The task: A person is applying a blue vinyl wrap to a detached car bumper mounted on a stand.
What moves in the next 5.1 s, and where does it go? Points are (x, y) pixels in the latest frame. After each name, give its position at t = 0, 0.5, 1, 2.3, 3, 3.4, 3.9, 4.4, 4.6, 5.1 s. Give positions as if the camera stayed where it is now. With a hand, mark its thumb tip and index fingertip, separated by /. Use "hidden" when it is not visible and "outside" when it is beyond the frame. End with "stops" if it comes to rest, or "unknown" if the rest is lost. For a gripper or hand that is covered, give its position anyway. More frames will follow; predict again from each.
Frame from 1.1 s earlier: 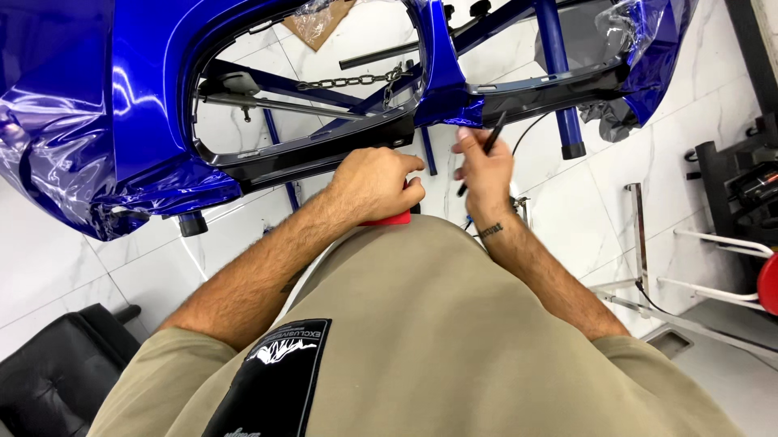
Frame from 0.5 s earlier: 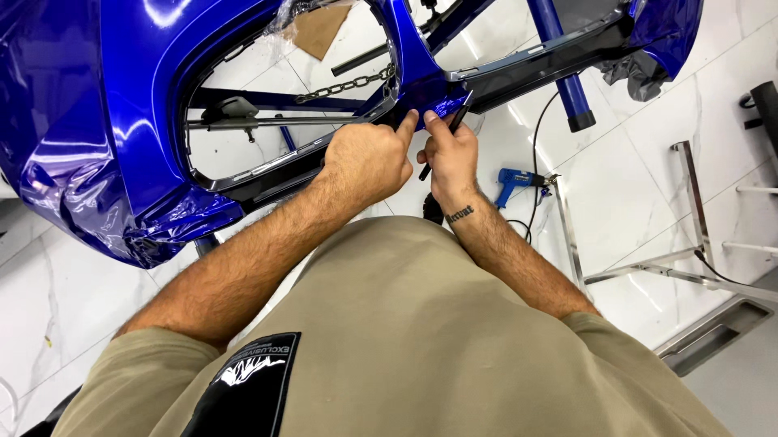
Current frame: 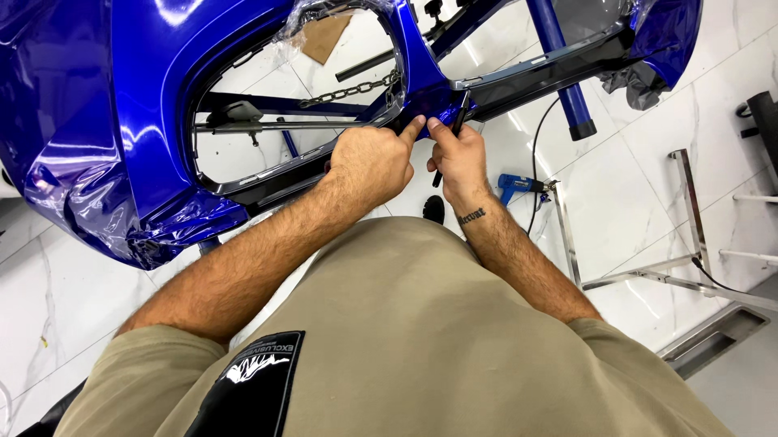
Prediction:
red squeegee: hidden hidden hidden hidden (319, 222) (315, 223) (315, 235) (381, 253) (426, 220) (457, 170)
slim black craft knife: (455, 132) (451, 131) (450, 130) (451, 134) (448, 132) (447, 133) (458, 136) (513, 130) (497, 112) (480, 114)
left hand: (402, 160)/(415, 119) (402, 156)/(413, 122) (402, 156)/(413, 122) (383, 198)/(392, 151) (329, 181)/(322, 148) (330, 183)/(322, 147) (333, 196)/(335, 169) (394, 202)/(405, 206) (438, 159)/(435, 151) (446, 113)/(443, 123)
right hand: (431, 120)/(435, 132) (429, 122)/(430, 134) (430, 122)/(432, 135) (434, 116)/(435, 128) (438, 115)/(442, 123) (424, 117)/(433, 119) (435, 121)/(434, 128) (482, 134)/(481, 125) (474, 125)/(476, 112) (469, 131)/(473, 140)

